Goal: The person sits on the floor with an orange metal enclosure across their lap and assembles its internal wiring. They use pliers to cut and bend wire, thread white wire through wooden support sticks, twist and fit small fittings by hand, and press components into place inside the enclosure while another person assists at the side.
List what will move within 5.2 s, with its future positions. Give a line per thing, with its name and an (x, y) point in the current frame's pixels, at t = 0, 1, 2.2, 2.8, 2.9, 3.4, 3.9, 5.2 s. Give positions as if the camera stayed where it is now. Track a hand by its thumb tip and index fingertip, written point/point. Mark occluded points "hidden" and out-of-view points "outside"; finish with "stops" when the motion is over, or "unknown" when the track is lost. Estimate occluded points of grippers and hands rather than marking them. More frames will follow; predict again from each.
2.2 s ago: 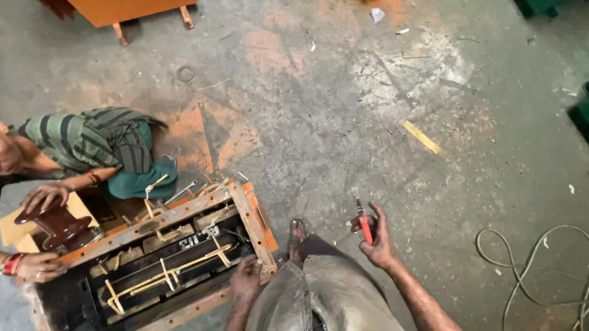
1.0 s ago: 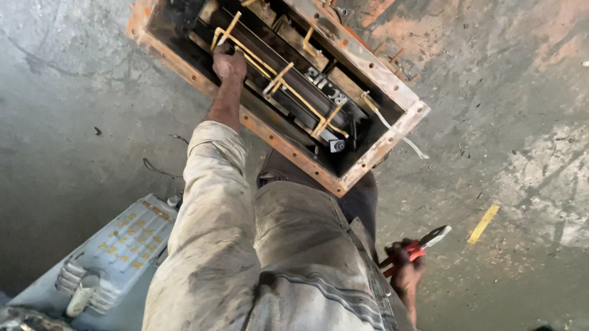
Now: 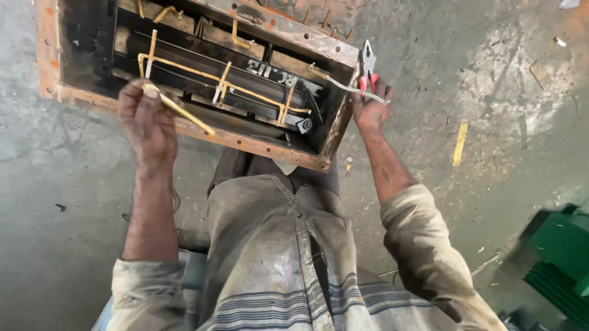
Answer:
brass terminal rod: (179, 110) (303, 186) (294, 196) (284, 202) (297, 199) (289, 202) (302, 195) (340, 90)
left hand: (152, 88)/(146, 80) (301, 195)/(298, 192) (294, 203)/(288, 192) (296, 196)/(294, 202) (299, 202)/(296, 194) (302, 202)/(301, 196) (310, 196)/(313, 190) (362, 101)/(367, 93)
right hand: (346, 80)/(381, 66) (314, 184)/(311, 183) (312, 201)/(312, 196) (315, 202)/(317, 196) (317, 203)/(318, 197) (321, 198)/(322, 193) (329, 196)/(331, 190) (381, 108)/(386, 104)

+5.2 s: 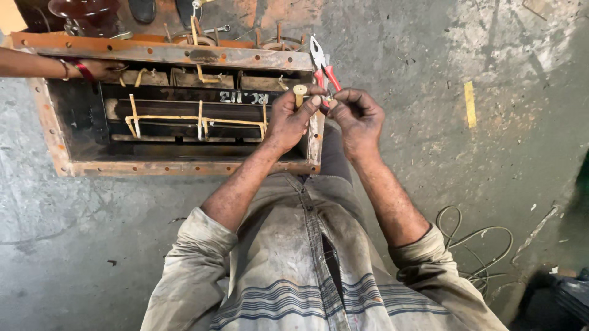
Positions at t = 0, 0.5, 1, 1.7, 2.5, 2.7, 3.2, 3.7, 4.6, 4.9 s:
brass terminal rod: (299, 96) (318, 104) (308, 114) (303, 126) (299, 132) (298, 133) (292, 134) (271, 151) (289, 133) (294, 134)
white lead wire: (326, 97) (340, 112) (327, 114) (307, 132) (297, 115) (296, 117) (297, 118) (299, 121) (296, 119) (293, 115)
left hand: (318, 100)/(322, 92) (334, 111)/(333, 105) (325, 120)/(323, 117) (300, 130)/(301, 127) (294, 139)/(297, 134) (299, 142)/(292, 131) (302, 140)/(300, 132) (292, 131)/(296, 138) (298, 143)/(294, 132) (299, 145)/(296, 136)
right hand: (335, 102)/(338, 98) (358, 118)/(357, 112) (336, 117)/(341, 112) (320, 130)/(322, 126) (310, 132)/(309, 132) (309, 132)/(311, 132) (306, 128)/(311, 130) (318, 132)/(315, 131) (307, 132)/(313, 133) (307, 125)/(312, 128)

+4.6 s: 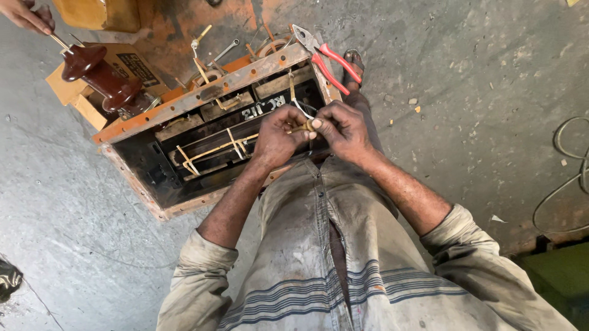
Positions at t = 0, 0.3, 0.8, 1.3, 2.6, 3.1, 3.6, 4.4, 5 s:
brass terminal rod: (299, 129) (306, 127) (292, 127) hidden (303, 129) (297, 127) (291, 125) (283, 117) (295, 158)
white lead wire: (303, 112) (299, 109) (298, 106) (298, 104) (297, 102) (298, 102) (297, 102) (291, 99) (309, 123)
left hand: (314, 133)/(307, 124) (317, 134)/(312, 126) (310, 131)/(303, 119) (305, 127)/(297, 127) (301, 128)/(298, 122) (300, 127)/(305, 118) (298, 124)/(299, 115) (294, 121)/(279, 119) (306, 164)/(310, 164)
right hand: (313, 123)/(320, 121) (311, 116)/(318, 116) (303, 117)/(313, 118) (300, 113)/(310, 116) (304, 111)/(315, 113) (305, 115)/(311, 110) (299, 114)/(308, 110) (290, 113)/(300, 112) (333, 95)/(332, 74)

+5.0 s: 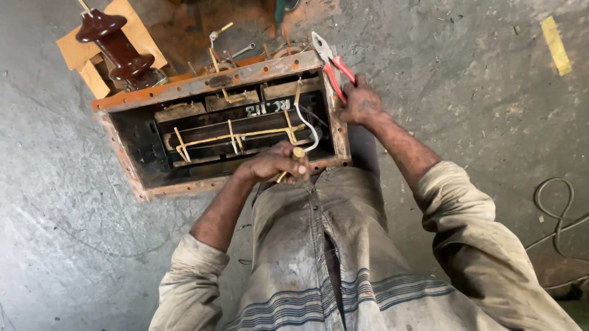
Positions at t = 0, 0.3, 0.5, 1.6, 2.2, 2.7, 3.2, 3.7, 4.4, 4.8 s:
red-handled pliers: (332, 64) (343, 70) (391, 125) (355, 158) (355, 153) (350, 145) (348, 159) (339, 141) (328, 146) (343, 167)
brass terminal rod: (292, 164) (315, 149) (309, 150) (323, 149) (324, 148) (322, 160) (321, 162) (312, 140) (303, 133) (297, 128)
white lead wire: (312, 131) (323, 121) (319, 119) (332, 112) (331, 110) (320, 118) (324, 117) (321, 97) (318, 98) (315, 99)
left hand: (302, 171)/(306, 173) (325, 168)/(324, 167) (316, 160)/(323, 155) (330, 152)/(345, 130) (331, 157)/(344, 133) (339, 178)/(343, 158) (325, 170)/(327, 155) (329, 140)/(321, 131) (328, 144)/(319, 129) (314, 126)/(298, 129)
right hand: (340, 110)/(343, 89) (351, 103)/(358, 93) (376, 165)/(384, 162) (371, 174)/(376, 164) (376, 172)/(377, 162) (384, 145)/(361, 119) (366, 173)/(365, 142) (358, 155)/(361, 127) (331, 167)/(335, 147) (355, 184)/(347, 159)

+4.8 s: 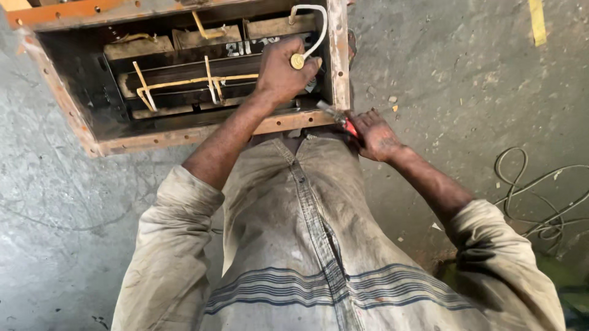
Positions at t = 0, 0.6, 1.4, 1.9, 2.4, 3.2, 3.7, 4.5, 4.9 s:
red-handled pliers: (342, 120) (336, 114) (326, 104) stops
brass terminal rod: (297, 63) (356, 84) (376, 101) (381, 63) (379, 54) (387, 69) (383, 68) (359, 41) (353, 58)
white lead wire: (323, 23) (347, 25) (318, 39) (319, 20) (316, 18) (354, 43) (351, 44) (349, 43) (346, 54)
left hand: (319, 61)/(298, 64) (369, 101)/(365, 71) (373, 105)/(373, 73) (373, 75)/(379, 39) (368, 55)/(370, 21) (355, 68)/(356, 29) (355, 65)/(357, 26) (354, 44)/(349, 28) (343, 57)/(344, 28)
right hand: (352, 140)/(346, 111) (338, 125)/(343, 86) (384, 110)/(376, 120) (381, 67)/(384, 56) (376, 73)/(375, 67) (381, 56)/(374, 83) (380, 52)/(366, 81) (363, 52)/(366, 44) (359, 65)/(352, 75)

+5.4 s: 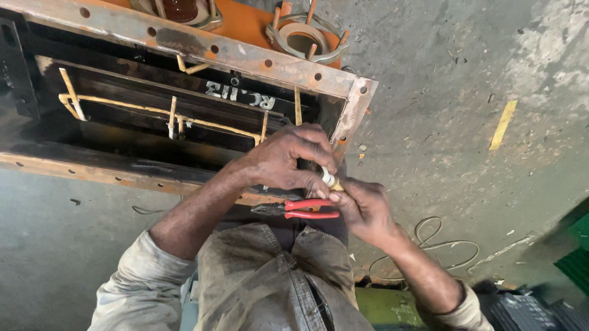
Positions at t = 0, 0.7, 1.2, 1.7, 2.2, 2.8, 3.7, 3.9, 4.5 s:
brass terminal rod: (337, 186) (336, 170) (339, 164) (339, 159) (336, 152) (333, 148) outside (398, 19) (373, 24)
white lead wire: (328, 177) (325, 157) (326, 154) (327, 150) (323, 141) (321, 138) (342, 65) (353, 55) (341, 79)
left hand: (323, 198)/(335, 172) (322, 181)/(335, 151) (316, 175)/(332, 146) (320, 164)/(333, 139) (314, 142)/(329, 129) (313, 151)/(330, 130) (357, 37)/(340, 34) (372, 66)/(361, 39) (322, 98)/(319, 81)
right hand: (333, 195)/(327, 196) (339, 177)/(332, 171) (339, 169)/(339, 157) (335, 168)/(338, 150) (332, 169)/(334, 155) (340, 160)/(341, 139) (359, 64)/(376, 30) (357, 44)/(364, 27) (366, 49)/(357, 37)

